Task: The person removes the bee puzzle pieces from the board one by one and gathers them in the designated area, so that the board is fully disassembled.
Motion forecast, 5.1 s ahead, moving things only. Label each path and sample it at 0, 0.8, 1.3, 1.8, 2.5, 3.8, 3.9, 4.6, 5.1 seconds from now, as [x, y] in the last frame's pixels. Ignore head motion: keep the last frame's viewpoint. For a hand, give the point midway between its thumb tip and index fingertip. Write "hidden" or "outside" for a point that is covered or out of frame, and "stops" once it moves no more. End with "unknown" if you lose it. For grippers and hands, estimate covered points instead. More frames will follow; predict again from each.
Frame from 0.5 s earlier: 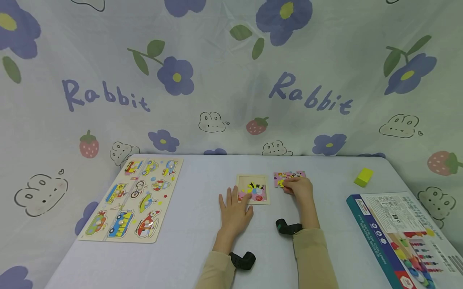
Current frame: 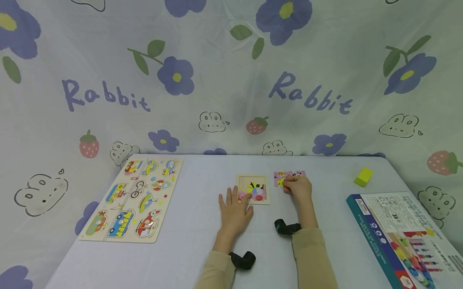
yellow and black striped puzzle piece: [252, 188] [252, 188] [252, 188] [253, 187] [254, 186] [272, 174] [275, 174] [288, 178] [290, 180]
right hand: [281, 183] [265, 177] [252, 184] [248, 189] [250, 187] [270, 174] [273, 174] [289, 178] [291, 181]

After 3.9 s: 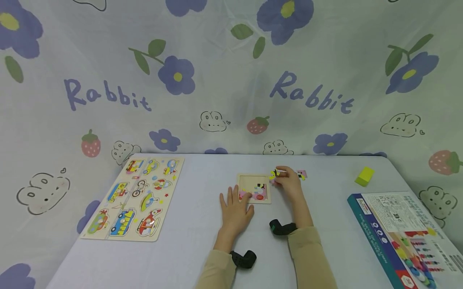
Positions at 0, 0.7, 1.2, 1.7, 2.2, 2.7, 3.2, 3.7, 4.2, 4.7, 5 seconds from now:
yellow and black striped puzzle piece: [276, 173] [289, 177] [291, 180] stops
right hand: [273, 174] [290, 178] [292, 181] [292, 181] [289, 177] [274, 175] [265, 177] [259, 186] stops

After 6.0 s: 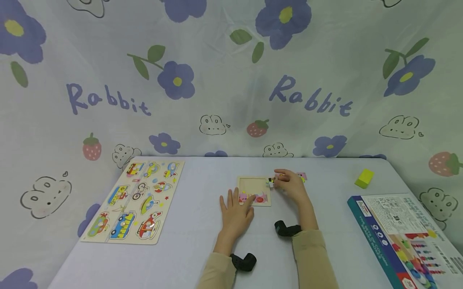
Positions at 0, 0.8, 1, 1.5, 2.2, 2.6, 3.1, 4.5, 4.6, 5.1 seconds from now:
bee tail and wing puzzle piece: [272, 182] [289, 178] [295, 178] [301, 182] [301, 183] [301, 182] hidden [302, 183] stops
right hand: [272, 177] [292, 177] [299, 177] [305, 182] [305, 184] [305, 183] [294, 175] [260, 179] [259, 181] [246, 190]

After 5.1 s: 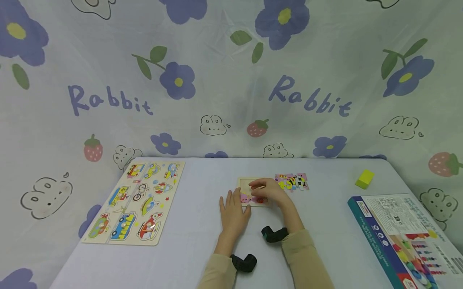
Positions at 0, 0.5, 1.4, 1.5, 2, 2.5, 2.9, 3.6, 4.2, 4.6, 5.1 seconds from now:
pink corner puzzle piece: [245, 199] [245, 199] [244, 197] [244, 197] [245, 197] [256, 188] [268, 185] [279, 188] [280, 193] stops
right hand: [246, 190] [241, 197] [239, 199] [239, 199] [241, 196] [252, 185] [264, 181] [277, 188] [279, 193] [279, 192] [273, 187]

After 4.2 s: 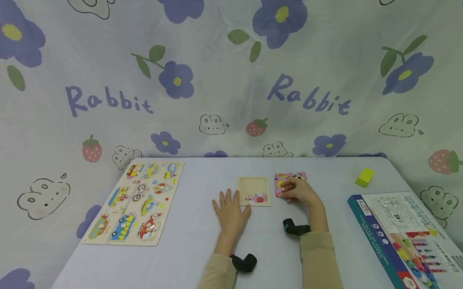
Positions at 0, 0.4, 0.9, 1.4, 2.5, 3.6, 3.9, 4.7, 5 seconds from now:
pink floral edge puzzle piece: [252, 198] [252, 198] [252, 198] [252, 198] [253, 197] [261, 190] [272, 184] [288, 187] [291, 189]
right hand: [278, 193] [279, 191] [272, 187] [258, 189] [250, 197] [260, 190] [270, 184] [287, 183] [291, 187]

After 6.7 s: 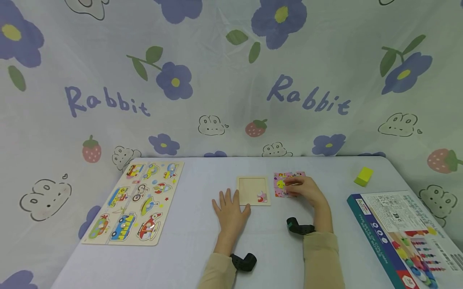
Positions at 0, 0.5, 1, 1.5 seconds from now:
right hand: [282, 186] [272, 188] [260, 194] [258, 196]

